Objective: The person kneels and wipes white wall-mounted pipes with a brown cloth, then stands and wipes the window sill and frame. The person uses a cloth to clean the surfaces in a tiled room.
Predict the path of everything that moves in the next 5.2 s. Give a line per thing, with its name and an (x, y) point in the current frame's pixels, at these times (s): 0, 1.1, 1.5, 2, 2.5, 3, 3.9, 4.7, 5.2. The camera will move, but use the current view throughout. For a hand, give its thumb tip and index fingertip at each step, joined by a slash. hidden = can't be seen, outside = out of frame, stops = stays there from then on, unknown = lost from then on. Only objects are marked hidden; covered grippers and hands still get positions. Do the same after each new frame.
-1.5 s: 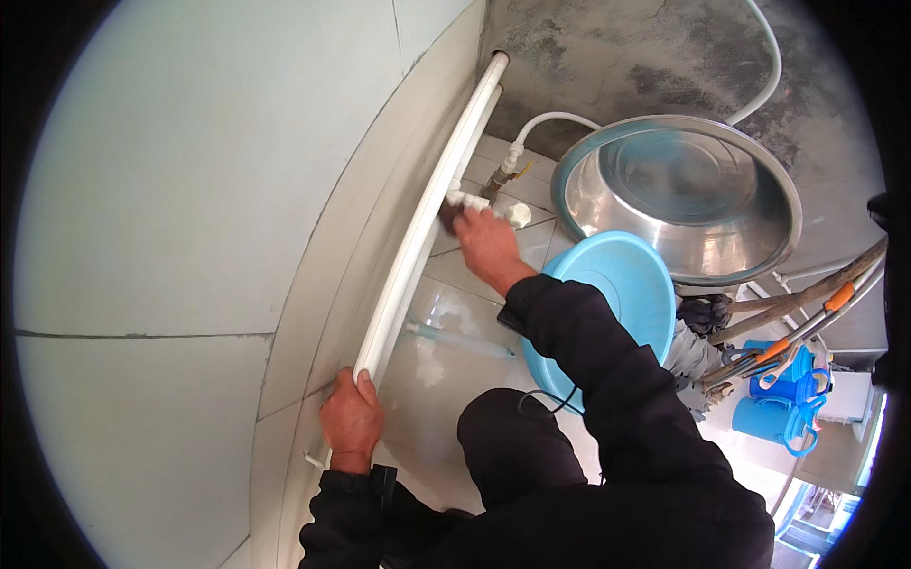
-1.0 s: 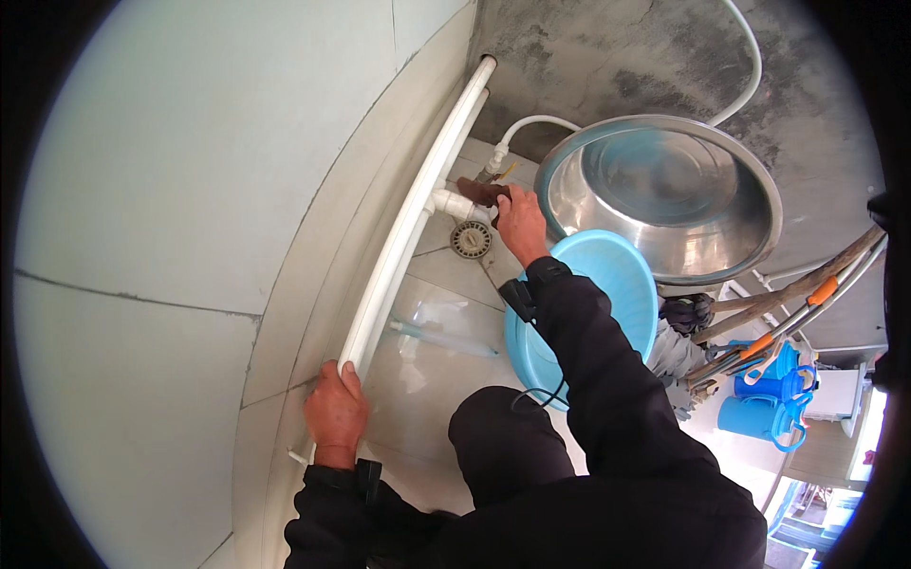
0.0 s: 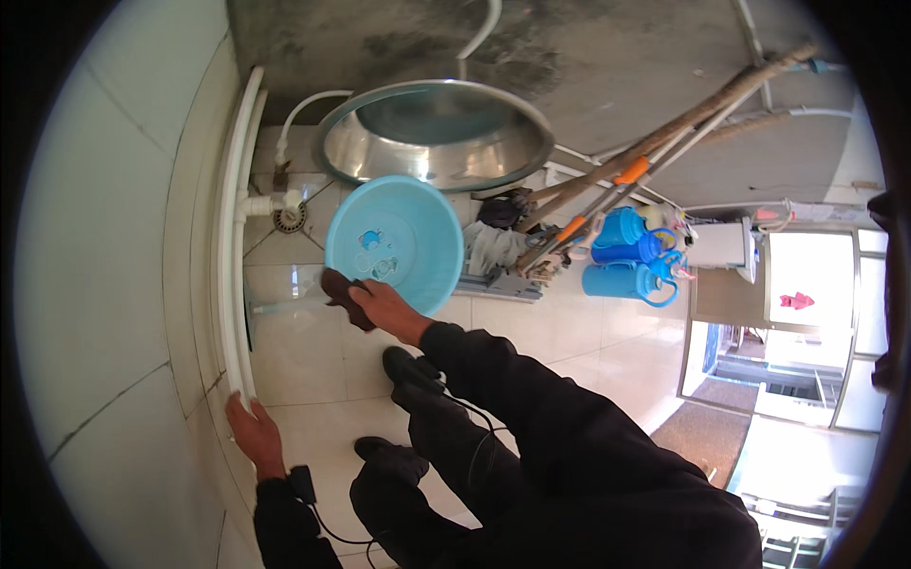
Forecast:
brown cloth: (344, 296) (560, 427) (599, 447) (596, 517) (607, 528) (644, 524) (672, 535) (692, 567) outside
left hand: (251, 400)/(235, 393) (289, 539)/(282, 535) (303, 505)/(296, 501) (255, 446)/(253, 451) (338, 395)/(330, 392) (460, 352)/(446, 353) (602, 337)/(593, 334) (627, 363)/(622, 359) (634, 358)/(630, 354)
right hand: (350, 287)/(352, 302) (576, 429)/(560, 424) (606, 456)/(599, 441) (605, 521)/(596, 515) (613, 532)/(609, 525) (653, 523)/(645, 519) (673, 539)/(670, 542) outside outside

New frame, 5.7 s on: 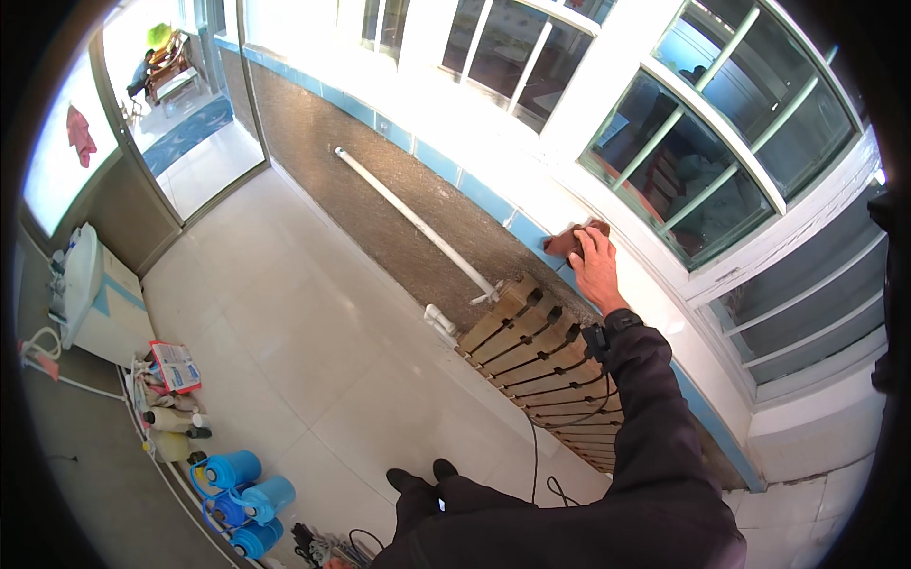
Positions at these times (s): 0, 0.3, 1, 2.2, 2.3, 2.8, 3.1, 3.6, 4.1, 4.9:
brown cloth: (571, 242) (568, 238) (463, 159) (427, 138) (409, 126) (386, 113) (369, 103) (332, 82) (305, 72) (359, 97)
left hand: (340, 540)/(342, 543) (328, 531)/(330, 535) (305, 488)/(303, 490) (268, 453)/(277, 462) (274, 447)/(282, 455) (268, 410)/(275, 417) (241, 378)/(246, 384) (237, 402)/(241, 406) (266, 411)/(272, 418) (240, 402)/(234, 403)
right hand: (572, 256)/(577, 232) (570, 254)/(576, 231) (464, 180)/(460, 155) (430, 157)/(427, 134) (411, 144)/(407, 121) (387, 133)/(382, 108) (372, 121)/(366, 97) (334, 98)/(327, 78) (306, 81)/(300, 67) (364, 111)/(353, 92)

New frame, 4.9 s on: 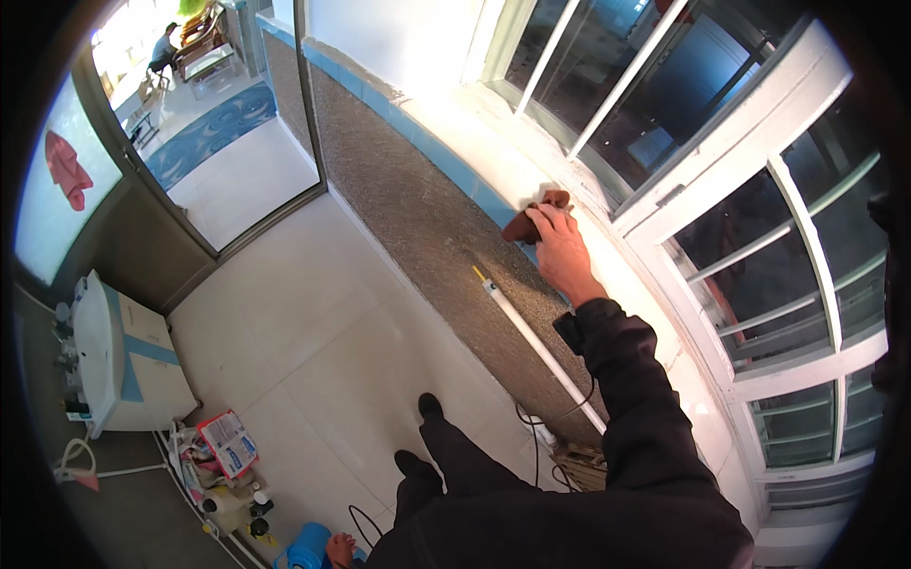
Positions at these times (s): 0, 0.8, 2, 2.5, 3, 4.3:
brown cloth: (534, 218) (559, 247) (667, 376) (683, 413) (666, 381) (711, 476)
left hand: (346, 530)/(339, 531) (354, 547)/(361, 553) (381, 542)/(384, 548) (368, 542)/(372, 544) (369, 543)/(372, 547) outside
right hand: (539, 243)/(528, 208) (563, 273)/(552, 243) (659, 400)/(669, 376) (678, 432)/(688, 409) (659, 400)/(669, 375) (708, 488)/(723, 473)

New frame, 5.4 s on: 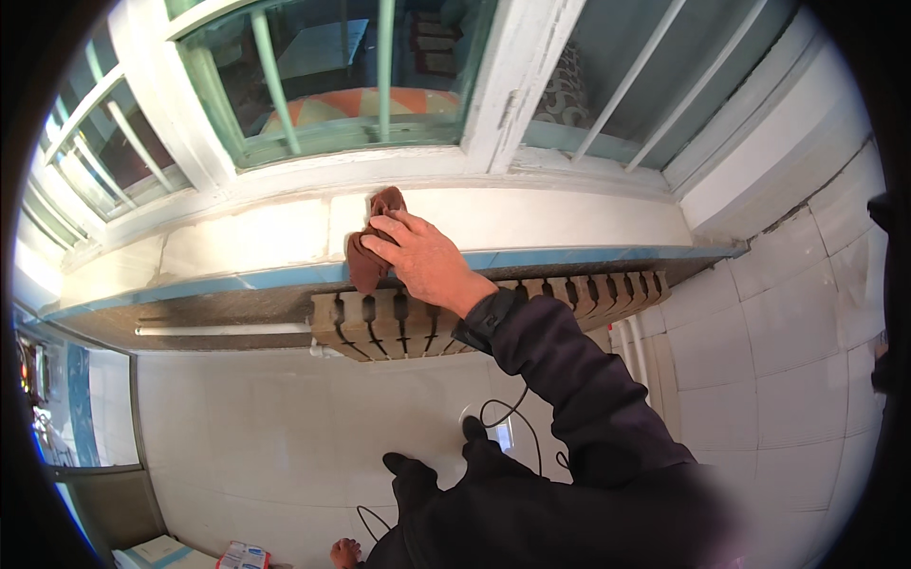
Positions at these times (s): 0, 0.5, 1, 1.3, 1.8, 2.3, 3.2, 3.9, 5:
brown cloth: (373, 242) (578, 238) (653, 217) (623, 233) (593, 235) (522, 195) (650, 159) (663, 123) (709, 66)
left hand: (342, 531)/(348, 534) (384, 504)/(381, 505) (400, 515)/(394, 511) (396, 518)/(394, 515) (400, 518)/(397, 518) (413, 528)/(407, 524) (393, 499)/(388, 496) (408, 472)/(402, 469) (415, 458)/(409, 457)
right hand: (400, 265)/(370, 240) (594, 257)/(585, 227) (654, 230)/(658, 211) (637, 254)/(635, 224) (616, 249)/(609, 221) (539, 195)/(518, 177) (654, 164)/(658, 151) (661, 127)/(670, 112) (704, 74)/(718, 59)

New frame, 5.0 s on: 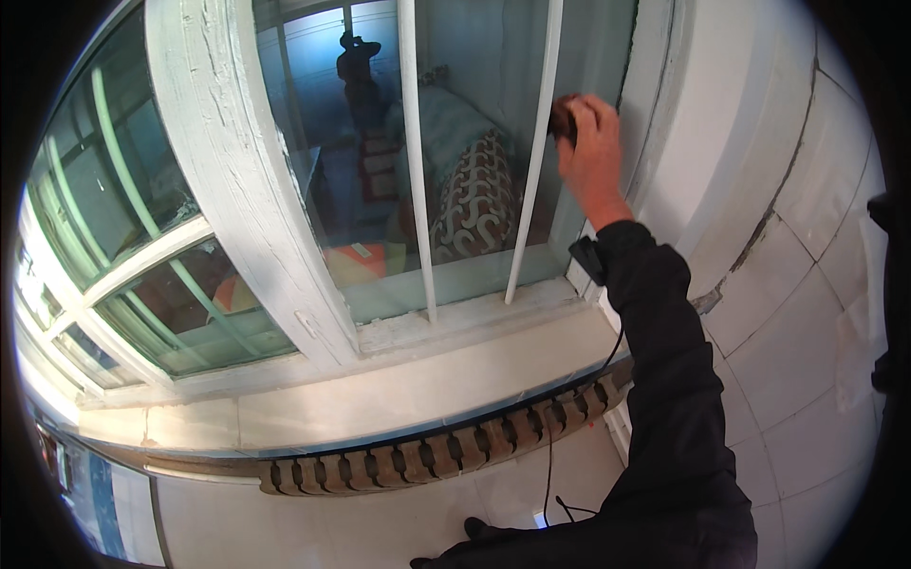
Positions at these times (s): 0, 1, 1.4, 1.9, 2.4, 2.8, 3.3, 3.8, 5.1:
brown cloth: (564, 121) (562, 244) (540, 282) (534, 296) (458, 310) (502, 319) (413, 326) (404, 321) (479, 295)
right hand: (565, 134)/(568, 105) (574, 249)/(566, 235) (546, 295)/(543, 279) (545, 303)/(539, 283) (475, 319)/(466, 301) (510, 310)/(499, 301) (422, 330)/(415, 307) (424, 323)/(407, 312) (495, 310)/(482, 289)

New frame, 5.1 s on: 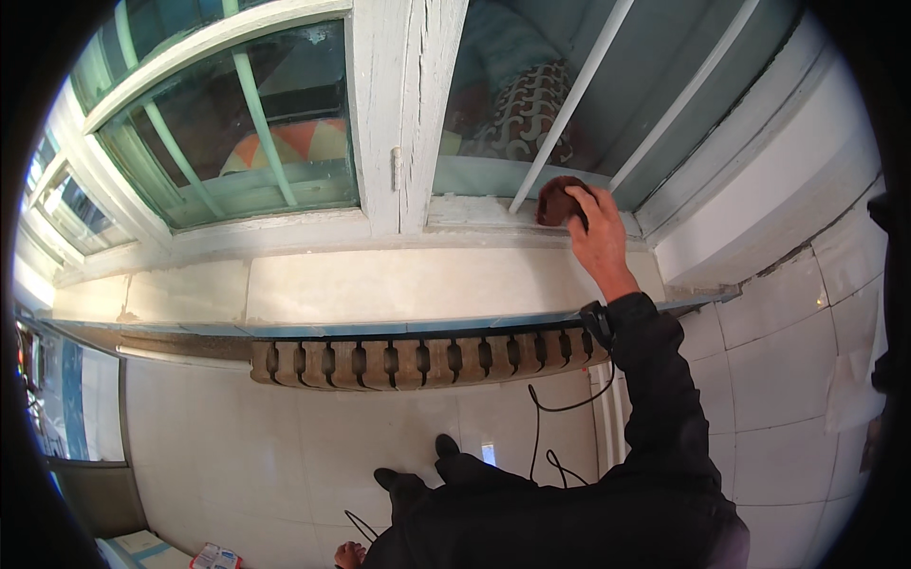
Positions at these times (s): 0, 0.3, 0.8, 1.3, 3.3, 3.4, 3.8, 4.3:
brown cloth: (559, 202) (549, 213) (450, 215) (487, 238) (165, 263) (164, 261) (173, 246) (157, 261)
left hand: (349, 531)/(355, 534) (354, 542)/(362, 542) (371, 554)/(364, 553) (358, 560)/(365, 559) (384, 561)/(392, 557) (387, 562)/(394, 557) (387, 567)/(394, 560) outside
right hand: (570, 222)/(565, 196) (556, 233)/(554, 209) (462, 213)/(455, 192) (499, 243)/(488, 221) (172, 253)/(165, 252) (170, 253)/(164, 251) (178, 242)/(171, 238) (160, 265)/(158, 263)

